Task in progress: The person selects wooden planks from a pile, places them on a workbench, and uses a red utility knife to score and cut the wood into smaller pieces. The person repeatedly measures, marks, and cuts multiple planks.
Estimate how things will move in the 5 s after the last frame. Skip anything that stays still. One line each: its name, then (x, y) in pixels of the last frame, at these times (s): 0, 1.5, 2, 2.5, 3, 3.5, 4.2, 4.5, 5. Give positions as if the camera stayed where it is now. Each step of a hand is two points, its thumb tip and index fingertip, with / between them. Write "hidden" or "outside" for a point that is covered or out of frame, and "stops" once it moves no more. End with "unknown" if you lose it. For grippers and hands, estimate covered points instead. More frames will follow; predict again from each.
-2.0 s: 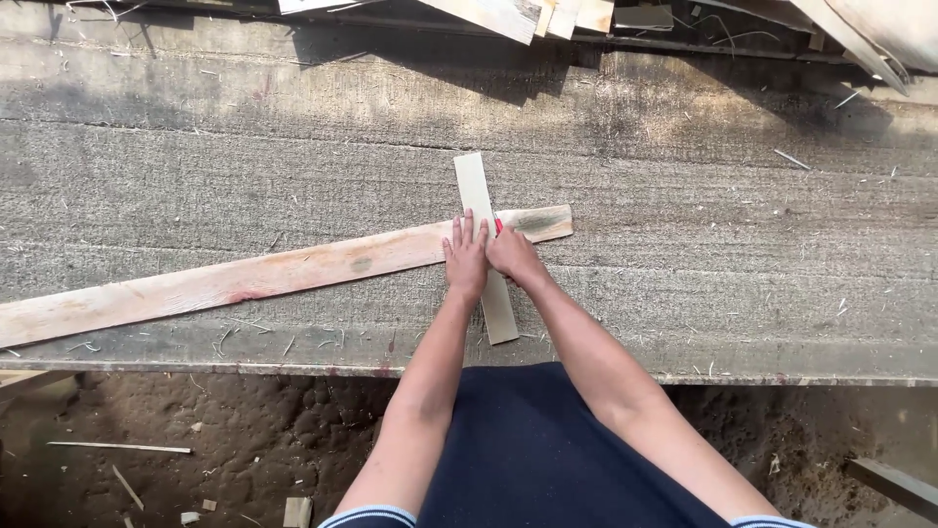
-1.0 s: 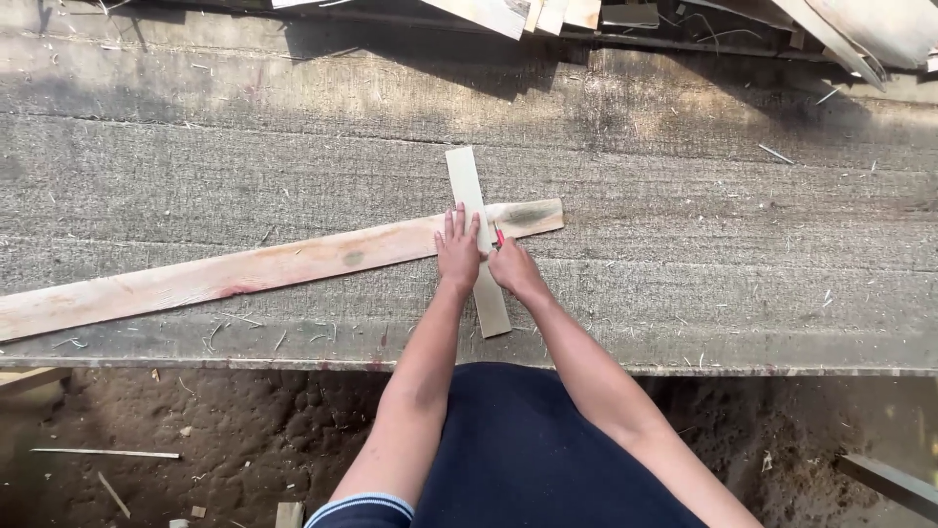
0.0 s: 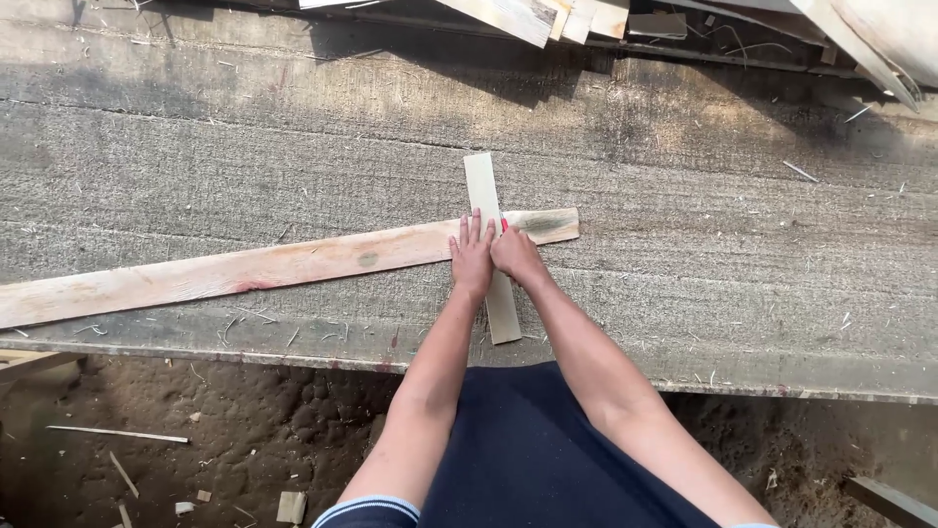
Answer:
long pinkish wooden plank: (270, 267) (282, 265) (286, 274) (300, 292) (312, 295) (301, 301) (308, 304) (304, 309) (317, 298)
short pale wooden guide strip: (492, 248) (608, 218) (654, 219) stops
red utility knife: (506, 229) (624, 270) (623, 284) (614, 294) stops
left hand: (490, 247)/(493, 223) (495, 260)/(482, 214) (497, 273)/(497, 223) (514, 303)/(517, 255) (527, 306)/(529, 260) (556, 316)/(567, 257) (553, 306)/(569, 258) (552, 285)/(569, 268) (498, 278)/(503, 243)
right hand: (491, 243)/(504, 243) (589, 283)/(623, 272) (617, 275)/(642, 263) (543, 244)/(552, 261) (558, 241)/(565, 271) (566, 235)/(559, 264) (580, 232)/(592, 219) (569, 233)/(591, 214) (586, 241)/(598, 224)

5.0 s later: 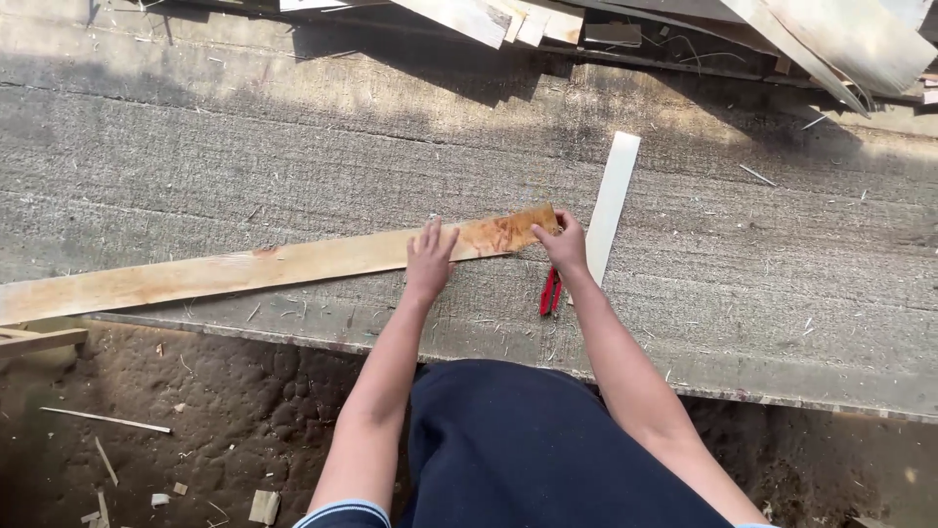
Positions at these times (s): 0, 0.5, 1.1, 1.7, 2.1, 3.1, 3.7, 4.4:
long pinkish wooden plank: (267, 267) (268, 266) (237, 283) (233, 271) (233, 264) (229, 276) stops
red utility knife: (551, 287) (554, 277) (554, 258) (467, 233) (466, 226) (455, 228) (463, 242) (466, 251)
left hand: (452, 266)/(456, 231) (445, 265)/(456, 232) (424, 265)/(440, 231) (421, 265)/(435, 231) stops
right hand: (532, 230)/(545, 215) (547, 286)/(565, 270) (543, 267)/(548, 262) (463, 251)/(476, 256) (463, 247)/(479, 251) (455, 253)/(477, 260) (466, 265)/(482, 269) (468, 273)/(487, 270)

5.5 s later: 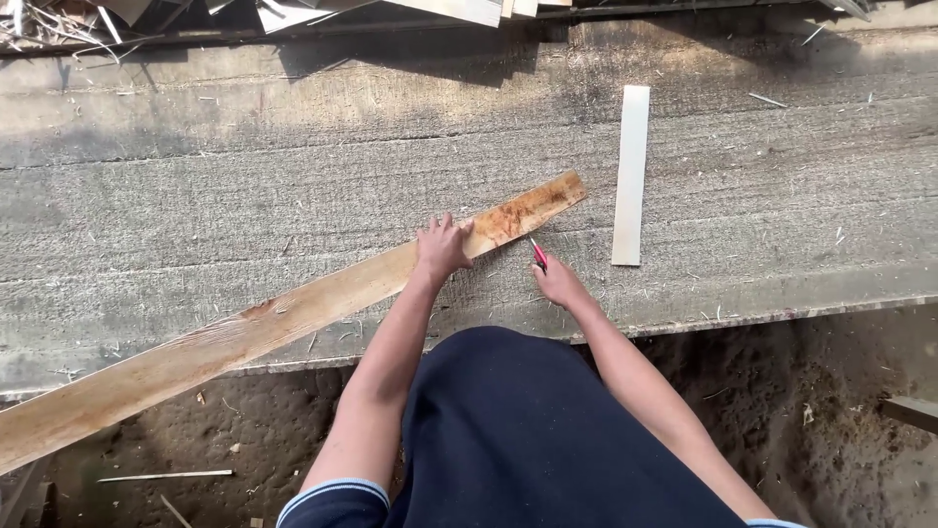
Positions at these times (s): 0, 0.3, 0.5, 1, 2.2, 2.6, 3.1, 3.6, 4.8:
long pinkish wooden plank: (290, 315) (291, 319) (289, 316) (272, 262) (230, 242) (231, 240) (237, 247) (248, 250) (250, 311)
red utility knife: (539, 257) (580, 250) (578, 258) hidden (578, 271) stops
small orange-brown wood offcut: hidden hidden hidden hidden (533, 220) (542, 195) (486, 219) (411, 69) (411, 69)
left hand: (475, 266)/(472, 226) (468, 266)/(470, 226) (460, 260)/(465, 222) (438, 267)/(457, 230) (428, 257)/(436, 193) (436, 254)/(438, 199) (398, 266)/(398, 222) (405, 270)/(405, 230) (397, 306)/(404, 266)
right hand: (529, 272)/(537, 274) (574, 261)/(580, 259) (574, 258)/(588, 241) (529, 210)/(542, 216) (517, 184)/(516, 216) (541, 183)/(541, 173) (476, 202)/(479, 193) (488, 220)/(497, 206) (513, 279)/(510, 268)

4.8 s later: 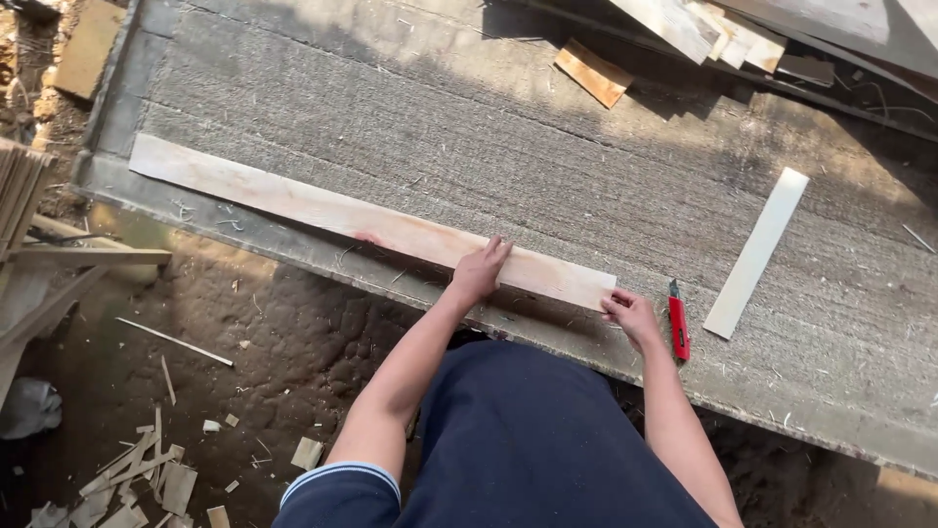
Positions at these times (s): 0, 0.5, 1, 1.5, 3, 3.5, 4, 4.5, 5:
long pinkish wooden plank: (366, 223) (324, 237) (312, 240) (311, 243) stops
short pale wooden guide strip: (755, 252) (755, 252) (755, 252) (755, 252) (729, 247) (593, 161) (539, 170) stops
red utility knife: (679, 323) (679, 323) (679, 323) (679, 323) (756, 302) (718, 221) outside outside outside
left hand: (488, 277)/(511, 244) (445, 286)/(463, 255) (446, 298)/(451, 269) (446, 301)/(446, 273) (641, 295)/(637, 287) (614, 213)/(568, 199) (544, 189)/(509, 158) (539, 190)/(507, 162) (538, 188)/(505, 165)
right hand: (605, 300)/(605, 289) (558, 298)/(557, 298) (552, 317)/(557, 312) (577, 309)/(573, 310) (708, 309)/(718, 315) (690, 233)/(686, 243) (670, 51)/(705, 3) (658, 26)/outside (689, 10)/(679, 21)

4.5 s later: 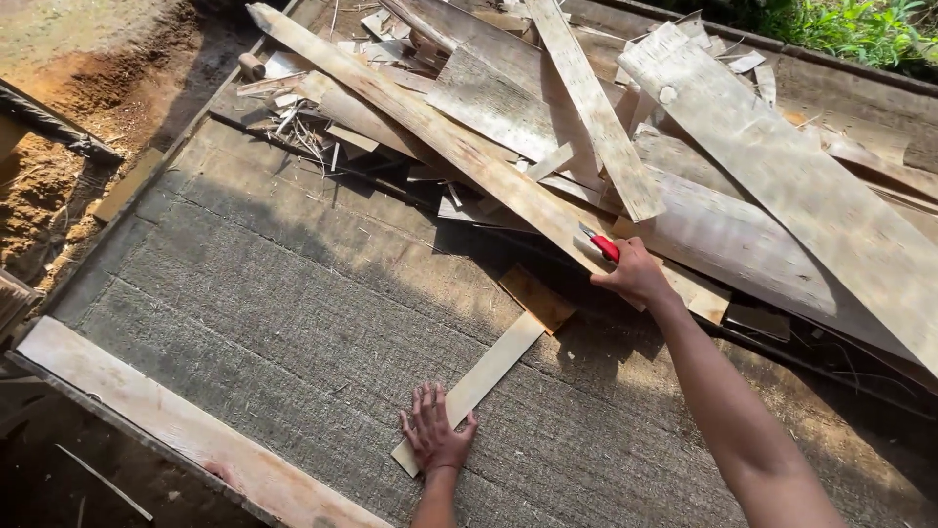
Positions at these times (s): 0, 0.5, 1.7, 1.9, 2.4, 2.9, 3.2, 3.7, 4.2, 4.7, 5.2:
short pale wooden guide strip: (469, 390) (468, 390) (469, 390) (469, 390) (465, 387) (447, 387) (398, 429) (321, 482) (377, 427) (427, 419) outside
red utility knife: (604, 246) (632, 261) (602, 280) (607, 331) (639, 486) outside outside outside outside outside outside
yellowish wooden plank: hidden (500, 183) (475, 164) (502, 203) (477, 294) (551, 432) (586, 512) outside outside outside outside
long pale plank with ragged end: (444, 144) (472, 130) (631, 140) stops
left hand: (470, 415)/(437, 384) (469, 414)/(437, 384) (470, 414)/(436, 383) (470, 413)/(437, 383) (467, 406)/(446, 379) (451, 410)/(425, 390) (402, 454)/(381, 450) (331, 511)/(323, 496) (372, 477)/(366, 454) (417, 466)/(411, 448) outside
right hand: (589, 279)/(609, 247) (615, 274)/(612, 274) (580, 304)/(598, 298) (580, 355)/(598, 340) (610, 514)/(634, 472) outside outside outside outside outside outside

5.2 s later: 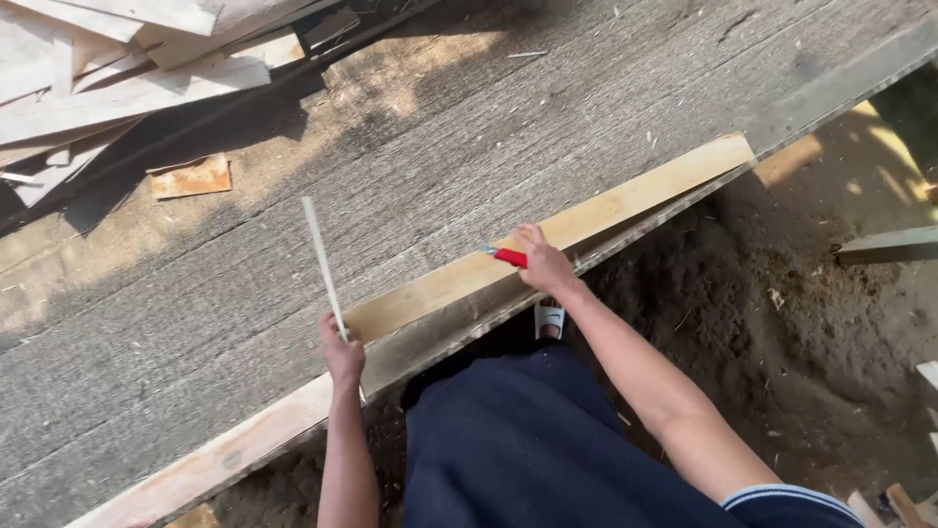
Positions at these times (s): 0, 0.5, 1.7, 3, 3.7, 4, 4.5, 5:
short pale wooden guide strip: (333, 296) (514, 234) (489, 284) (395, 266) (328, 283) (381, 204) (419, 172) (419, 172)
red utility knife: (510, 257) (556, 265) (627, 220) (603, 200) (556, 193) (574, 130) (543, 47) (528, 50)
yellowish wooden plank: (545, 239) (695, 176) (789, 126) (636, 178) (549, 179) (546, 186) stops
left hand: (354, 337)/(336, 314) (513, 277)/(509, 261) (502, 316)/(498, 293) (450, 264)/(426, 260) (343, 291)/(336, 282) (396, 229)/(372, 226) (405, 166)/(384, 161) (408, 172)/(385, 162)
right hand: (523, 272)/(510, 238) (567, 281)/(544, 243) (638, 242)/(622, 205) (585, 203)/(592, 214) (536, 189)/(540, 191) (556, 135)/(558, 141) (542, 59)/(540, 55) (529, 63)/(531, 58)

